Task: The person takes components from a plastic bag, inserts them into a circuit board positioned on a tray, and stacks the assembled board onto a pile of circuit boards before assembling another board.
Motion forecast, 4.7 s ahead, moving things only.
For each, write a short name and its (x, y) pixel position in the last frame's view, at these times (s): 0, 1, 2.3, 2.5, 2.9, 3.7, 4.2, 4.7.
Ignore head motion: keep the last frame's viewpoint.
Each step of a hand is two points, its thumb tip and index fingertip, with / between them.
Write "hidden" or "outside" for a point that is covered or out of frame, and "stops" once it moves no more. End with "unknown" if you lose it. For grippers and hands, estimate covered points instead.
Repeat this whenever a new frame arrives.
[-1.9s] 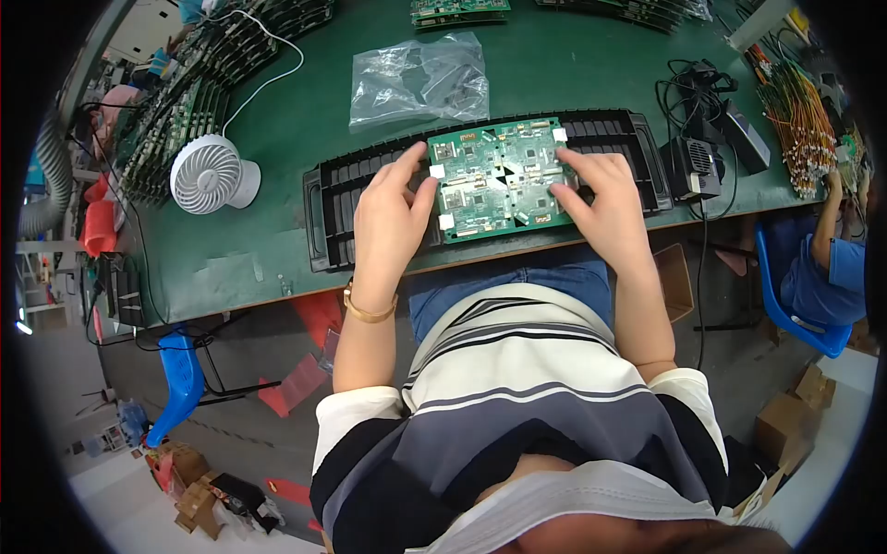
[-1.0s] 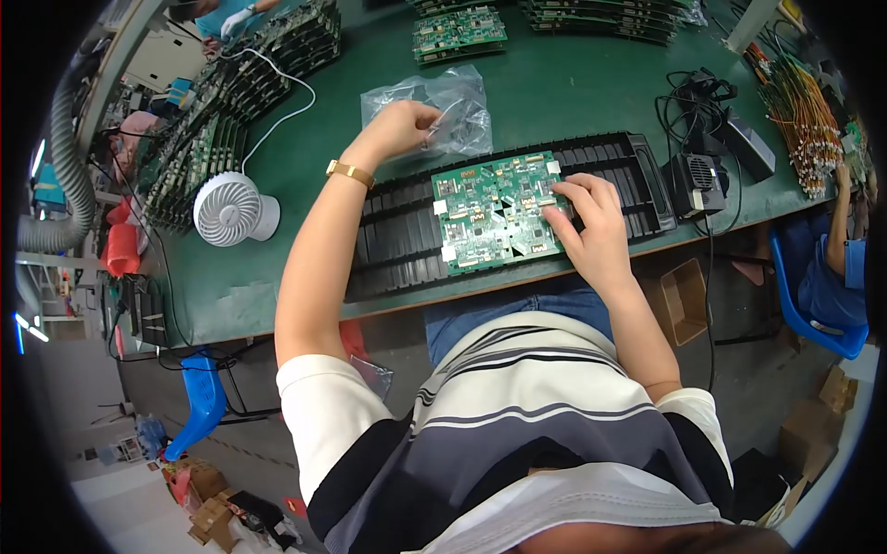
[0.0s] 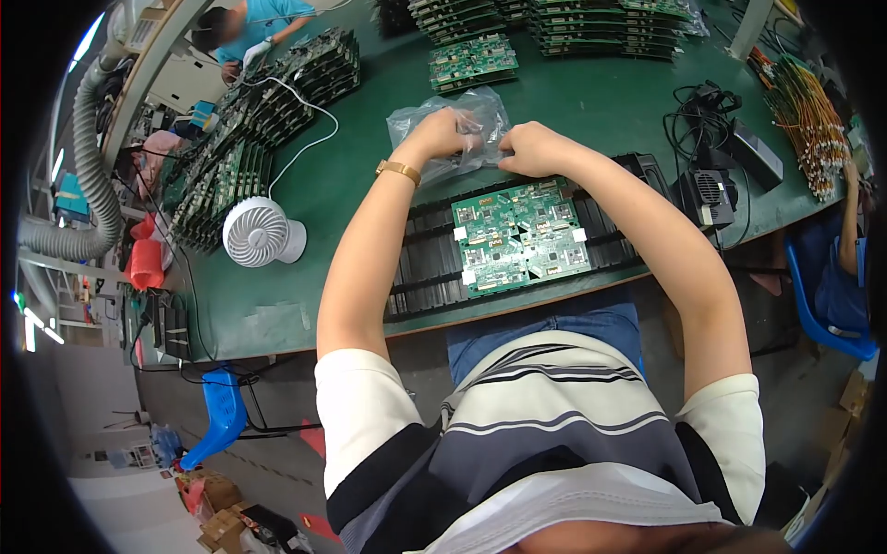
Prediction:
clear plastic bag: (449, 133) (441, 155) stops
handful of small black components: hidden (448, 142) (510, 258) (506, 260) (494, 261) stops
left hand: (476, 152)/(475, 132) (450, 140)/(448, 139) (503, 270)/(508, 249) (496, 268)/(504, 249) (481, 257)/(482, 231) (448, 256)/(444, 229) (461, 260)/(457, 245) (468, 260)/(466, 239)
right hand: (504, 166)/(508, 155) (573, 234)/(571, 205) (527, 271)/(513, 240) (524, 268)/(511, 242) (519, 262)/(509, 251) (538, 183)/(530, 177) (550, 177)/(542, 172) (552, 179)/(545, 174)

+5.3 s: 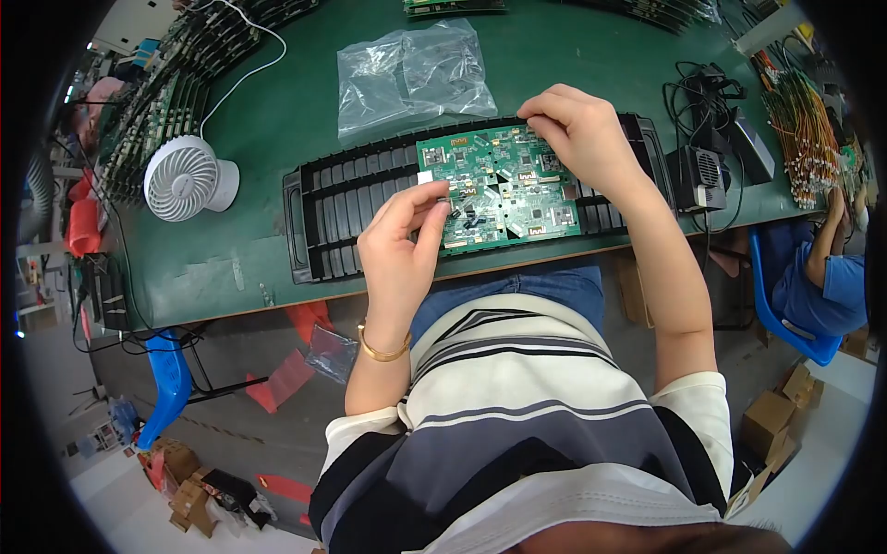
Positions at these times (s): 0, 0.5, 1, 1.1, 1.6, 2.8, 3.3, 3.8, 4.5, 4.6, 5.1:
right hand: (537, 122)/(525, 115) (531, 122)/(523, 116) (530, 124)/(524, 119) (531, 127)/(523, 121) (512, 169)/(504, 154) (519, 206)/(513, 200) (518, 204)/(507, 190) unknown

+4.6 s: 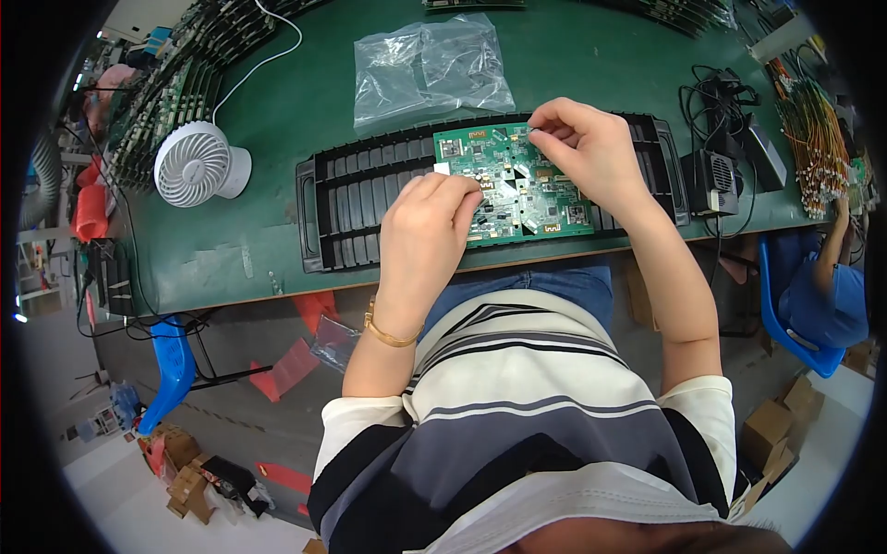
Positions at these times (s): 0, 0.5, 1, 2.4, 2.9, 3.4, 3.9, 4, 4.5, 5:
left hand: (467, 201)/(470, 192) (479, 200)/(479, 190) (483, 199)/(483, 194) (484, 152)/(492, 140) (488, 147)/(489, 136) (493, 147)/(486, 144) (494, 148)/(487, 144) (494, 150)/(487, 145) (500, 156)/(495, 156) (502, 159)/(503, 134)
right hand: (539, 141)/(534, 129) (538, 139)/(531, 129) (531, 139)/(524, 130) (508, 229)/(499, 220) (487, 233)/(482, 226) (480, 234)/(474, 223) (490, 232)/(480, 221) (496, 227)/(485, 215) (515, 191)/(504, 182) (534, 157)/(527, 146)

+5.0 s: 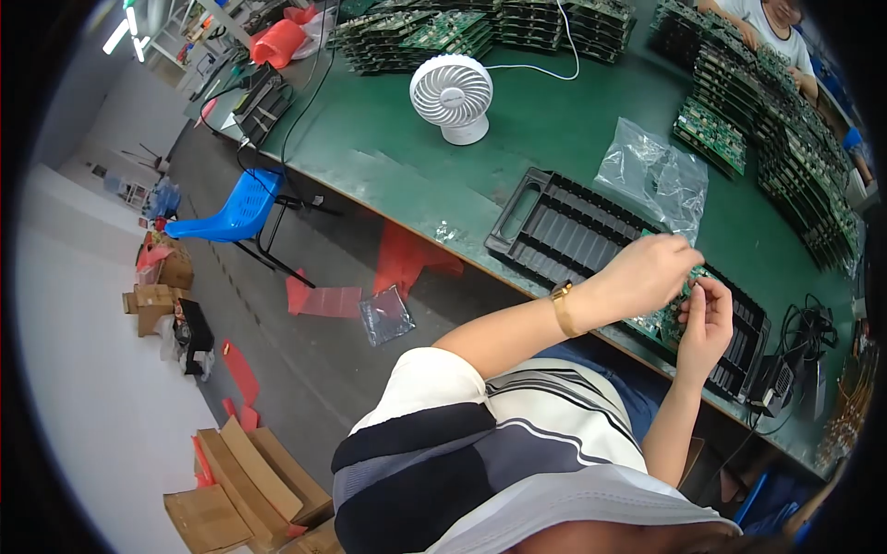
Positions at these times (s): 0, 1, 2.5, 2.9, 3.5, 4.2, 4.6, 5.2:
left hand: (681, 278)/(693, 263) (650, 267)/(665, 266) (665, 273)/(674, 264) (669, 271)/(677, 262) (670, 274)/(679, 266) stops
right hand: (696, 290)/(695, 281) (699, 282)/(699, 271) (693, 281)/(697, 275) (686, 286)/(690, 279) (639, 317)/(643, 307) stops

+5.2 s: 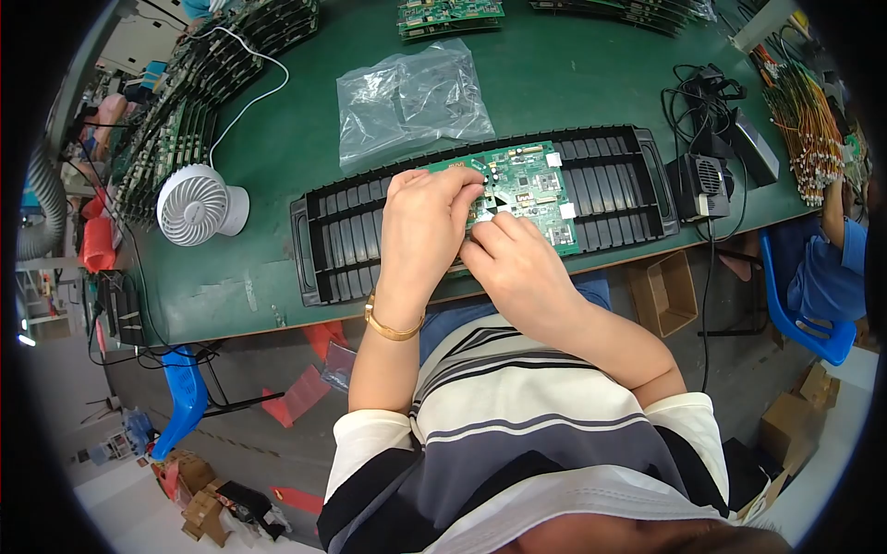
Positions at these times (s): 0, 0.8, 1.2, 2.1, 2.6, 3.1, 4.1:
left hand: (471, 191)/(474, 183) (468, 178)/(461, 185) (418, 105)/(419, 102) (428, 99)/(425, 99) (421, 86)/(414, 84) (415, 116)/(419, 109) (467, 246)/(471, 226)
right hand: (473, 268)/(468, 253) (501, 255)/(483, 245) (518, 240)/(503, 234) (507, 253)/(494, 246) (506, 253)/(492, 243) (514, 240)/(503, 229) unknown

